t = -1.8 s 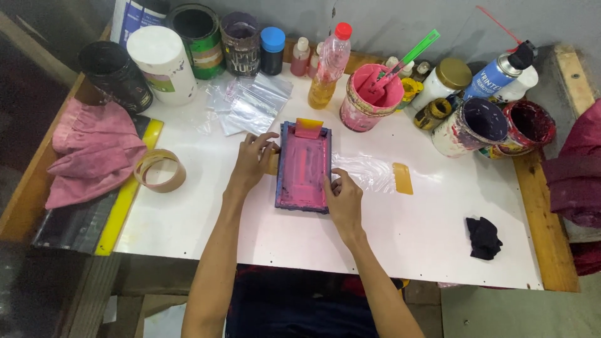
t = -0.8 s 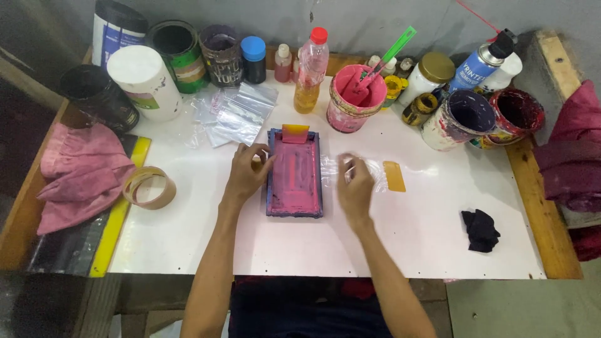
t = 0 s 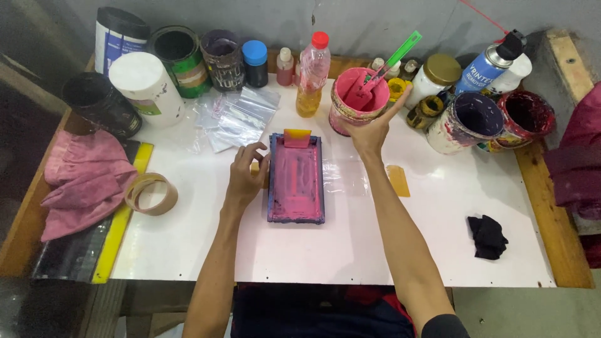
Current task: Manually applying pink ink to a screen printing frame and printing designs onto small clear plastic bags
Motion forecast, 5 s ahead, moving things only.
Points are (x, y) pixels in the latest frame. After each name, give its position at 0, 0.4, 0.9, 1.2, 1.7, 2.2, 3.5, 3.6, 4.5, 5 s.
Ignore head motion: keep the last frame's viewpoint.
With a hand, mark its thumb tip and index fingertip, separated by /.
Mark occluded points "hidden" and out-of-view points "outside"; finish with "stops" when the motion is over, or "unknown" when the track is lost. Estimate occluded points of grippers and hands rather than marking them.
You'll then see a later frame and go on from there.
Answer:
pink ink cup: (358, 101) (361, 115) (339, 139) (332, 142) (326, 145) (323, 148) (308, 137) (305, 133) (300, 132) (299, 129)
green-handled spatula: (388, 66) (398, 75) (382, 147) (366, 170) (356, 163) (353, 168) (369, 155) (368, 150) (367, 143) (368, 139)
left hand: (268, 156)/(266, 149) (324, 164)/(318, 127) (349, 172)/(326, 111) (344, 170)/(314, 112) (334, 165)/(308, 115) (328, 166)/(307, 118) (318, 161)/(288, 110) (316, 159)/(284, 108) (313, 156)/(279, 108) (310, 155)/(275, 105)
right hand: (329, 111)/(410, 86) (334, 133)/(428, 95) (317, 179)/(404, 120) (354, 167)/(389, 140) (346, 164)/(351, 162) (347, 165)/(346, 165) (385, 153)/(380, 153) (389, 152)/(384, 150) (390, 147)/(386, 144) (398, 144)/(392, 141)

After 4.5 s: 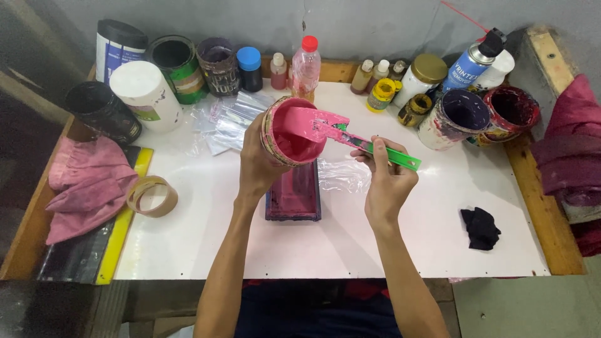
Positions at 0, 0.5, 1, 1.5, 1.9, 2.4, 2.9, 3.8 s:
pink ink cup: (292, 132) (290, 130) (275, 125) (249, 120) stops
green-handled spatula: (355, 140) (356, 136) (352, 135) (347, 148) (333, 155) (331, 154) (338, 156) (338, 156)
left hand: (305, 155)/(270, 109) (303, 154)/(267, 107) (290, 147)/(249, 103) (271, 138)/(223, 102) stops
right hand: (377, 142)/(373, 140) (384, 139)/(378, 138) (382, 142)/(378, 140) (369, 152)/(366, 150) (350, 155)/(348, 152) (345, 153)/(344, 151) (354, 156)/(352, 153) (351, 156)/(349, 154)

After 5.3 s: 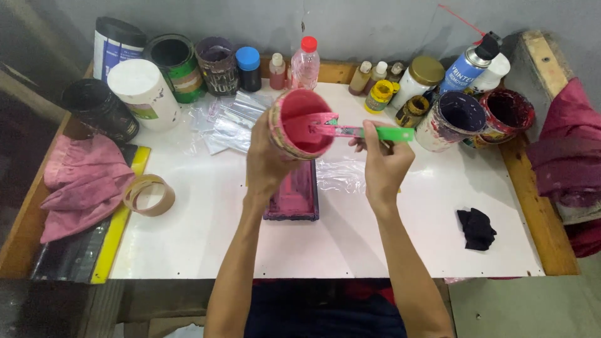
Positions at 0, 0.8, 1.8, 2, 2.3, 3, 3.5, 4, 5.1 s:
small yellow squeegee: (290, 134) (290, 134) (290, 134) (286, 138) (283, 141) (284, 158) (283, 181) (281, 194) (281, 164)
pink ink cup: (300, 125) (360, 112) stops
green-handled spatula: (355, 131) (399, 95) (400, 89) stops
left hand: (317, 152)/(277, 104) (374, 143)/(341, 102) (267, 147)/(268, 143) (269, 158)/(268, 151) stops
right hand: (366, 123)/(366, 123) (375, 146)/(391, 138) (312, 140)/(308, 135) (293, 131)/(290, 121) (291, 139)/(289, 135) (291, 155)/(289, 157) (293, 179)/(290, 179) (296, 193)/(292, 193) (292, 161)/(287, 160)

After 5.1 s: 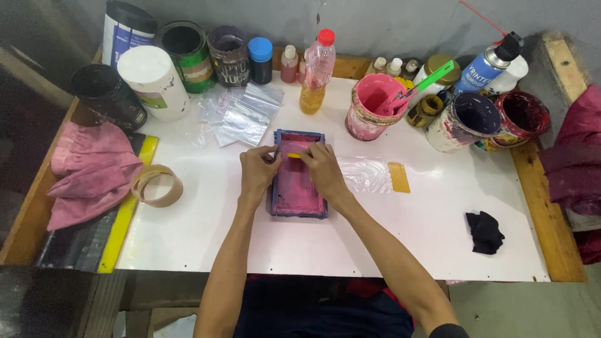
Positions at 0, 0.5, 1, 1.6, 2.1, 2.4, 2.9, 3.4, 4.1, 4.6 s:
small yellow squeegee: (296, 160) (296, 182) (304, 156) (296, 160) (294, 184) (294, 189) (305, 146) (299, 139) stops
right hand: (303, 156)/(298, 156) (308, 179)/(302, 180) (313, 157)/(306, 153) (304, 158)/(298, 156) (307, 184)/(299, 183) (309, 189)/(298, 187) (310, 146)/(306, 143) (303, 137)/(300, 135) (334, 157)/(331, 156) (333, 180)/(329, 166)

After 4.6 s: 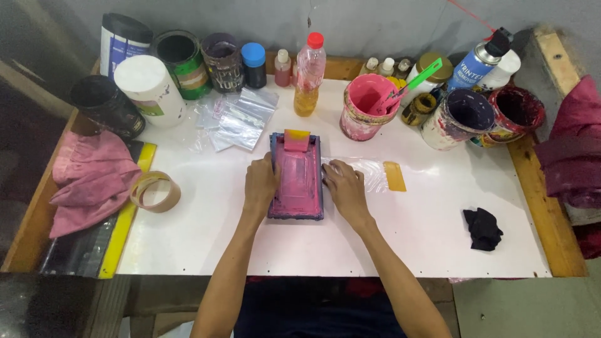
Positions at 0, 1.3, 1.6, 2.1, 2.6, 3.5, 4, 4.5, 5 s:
small blue screen printing frame: (296, 177) (293, 154) (299, 144) (332, 179) (336, 188) (343, 178) (340, 179) (344, 185) (368, 194)
small yellow squeegee: (297, 140) (288, 113) (295, 100) (326, 138) (332, 149) (341, 140) (337, 142) (354, 147) (372, 153)
left hand: (278, 163)/(276, 159) (267, 141)/(265, 139) (274, 129)/(273, 129) (306, 164)/(304, 164) (315, 173)/(313, 176) (272, 167)/(272, 158) (283, 148)/(288, 141) (376, 140)/(378, 135) (363, 139)/(371, 132)
right hand: (327, 180)/(323, 167) (327, 181)/(323, 168) (336, 176)/(328, 162) (357, 176)/(360, 172) (354, 189)/(360, 182) (365, 179)/(366, 175) (360, 179)/(362, 174) (363, 182)/(366, 178) (392, 195)/(394, 189)

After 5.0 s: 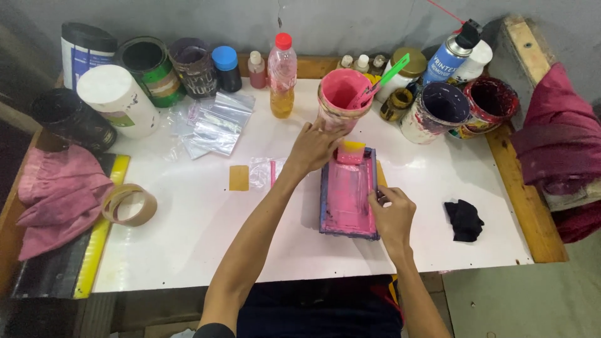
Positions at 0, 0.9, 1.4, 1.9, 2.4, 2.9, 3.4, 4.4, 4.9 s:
small blue screen printing frame: (349, 193) (361, 188) (357, 184) (321, 175) (311, 178) (308, 175) stops
small yellow squeegee: (351, 152) (366, 150) (360, 144) (317, 137) (307, 141) (304, 138) stops
pink ink cup: (344, 100) (344, 95) (338, 87) stops
green-handled spatula: (379, 83) (377, 87) (359, 79) stops
left hand: (341, 139)/(349, 131) (350, 125)/(316, 96) (322, 115)/(310, 111) (246, 164)/(248, 160) stops
right hand: (373, 193)/(375, 187) (385, 192)/(388, 186) (381, 186)/(382, 182) (341, 174)/(343, 169) (332, 177)/(333, 171) (328, 175)/(330, 170) stops

